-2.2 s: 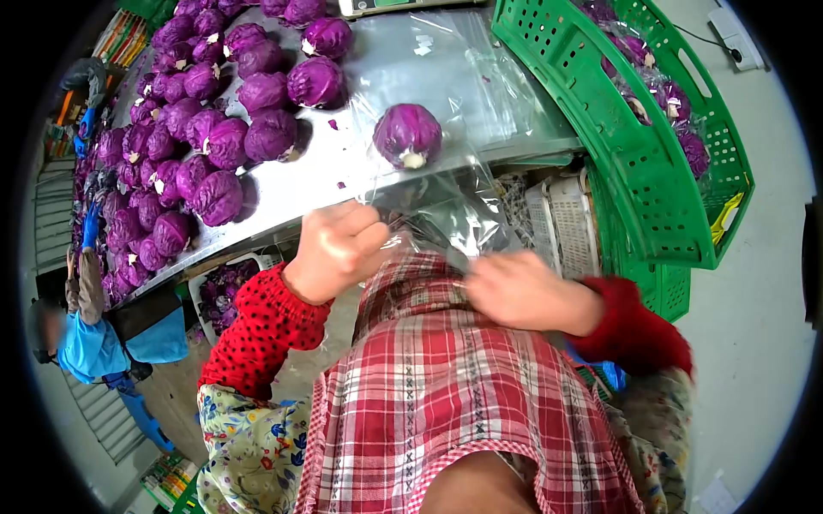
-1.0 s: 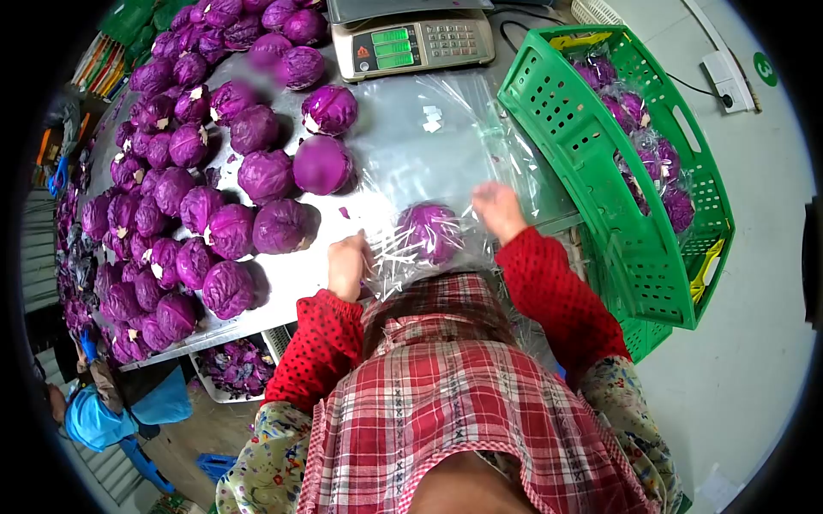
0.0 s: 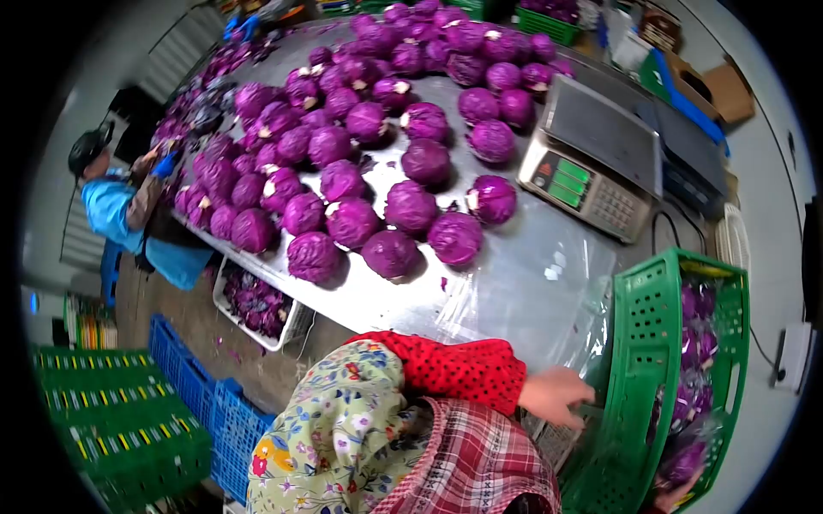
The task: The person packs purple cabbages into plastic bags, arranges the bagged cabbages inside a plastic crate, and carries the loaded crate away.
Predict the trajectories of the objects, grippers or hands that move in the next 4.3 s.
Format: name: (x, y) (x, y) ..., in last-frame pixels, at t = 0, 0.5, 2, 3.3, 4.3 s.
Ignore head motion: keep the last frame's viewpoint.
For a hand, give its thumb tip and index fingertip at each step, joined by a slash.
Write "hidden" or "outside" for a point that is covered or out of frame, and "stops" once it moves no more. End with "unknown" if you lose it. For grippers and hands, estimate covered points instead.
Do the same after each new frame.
purple cabbage: (312, 257) (312, 257) (619, 139) (607, 131) (628, 179)
purple cabbage: (465, 68) (465, 68) (465, 68) (467, 74) (583, 109)
left hand: (573, 428)/(584, 401) (292, 243)/(266, 238) (348, 144)/(331, 130) (462, 70)/(441, 71) (571, 129)/(591, 89)
right hand: (698, 469)/(699, 457) (692, 427)/(705, 430) (647, 136)/(644, 137) (597, 282)/(610, 272) (646, 169)/(653, 160)

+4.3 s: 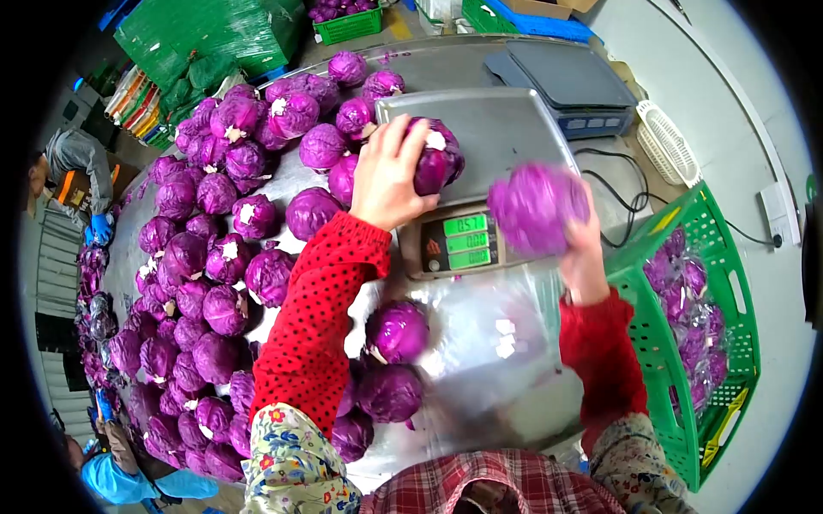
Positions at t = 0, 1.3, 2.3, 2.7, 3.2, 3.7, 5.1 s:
purple cabbage: (536, 208) (562, 422) (550, 436) (548, 443) (486, 449) stops
clear plastic bag: hidden (547, 408) (561, 444) (573, 483) outside outside (468, 472)
purple cabbage: (430, 155) (421, 178) stops
left hand: (430, 194)/(426, 122) (532, 420)/(536, 414) (531, 476)/(562, 462) (510, 512)/outside outside outside (391, 452)/(403, 452)
right hand: (568, 220)/(562, 172) (600, 401)/(567, 395) (587, 415)/(605, 399) (633, 423)/(630, 414) (597, 497)/(599, 493) outside (518, 426)/(523, 404)

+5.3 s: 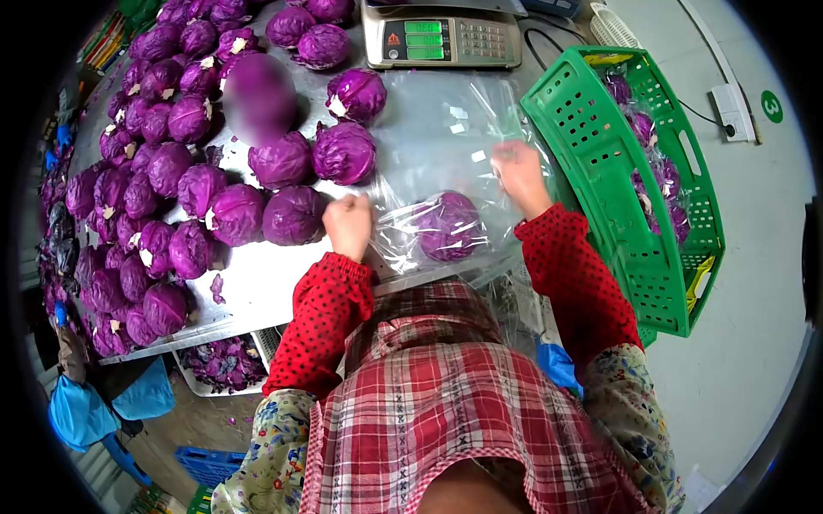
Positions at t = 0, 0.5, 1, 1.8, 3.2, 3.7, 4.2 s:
purple cabbage: (447, 226) (446, 240) (721, 262) (654, 271) hidden hidden hidden
clear plastic bag: (431, 224) (441, 234) (729, 251) (655, 270) hidden hidden hidden
green plastic crate: (628, 184) (628, 184) (628, 184) (628, 184) hidden hidden (520, 501)
left hand: (366, 194)/(368, 213) (400, 252)/(410, 228) (737, 227)/(707, 227) (656, 244)/(659, 246) unknown
right hand: (491, 161)/(492, 156) (491, 221)/(477, 215) (741, 280)/(711, 275) (720, 278)/(727, 278) unknown

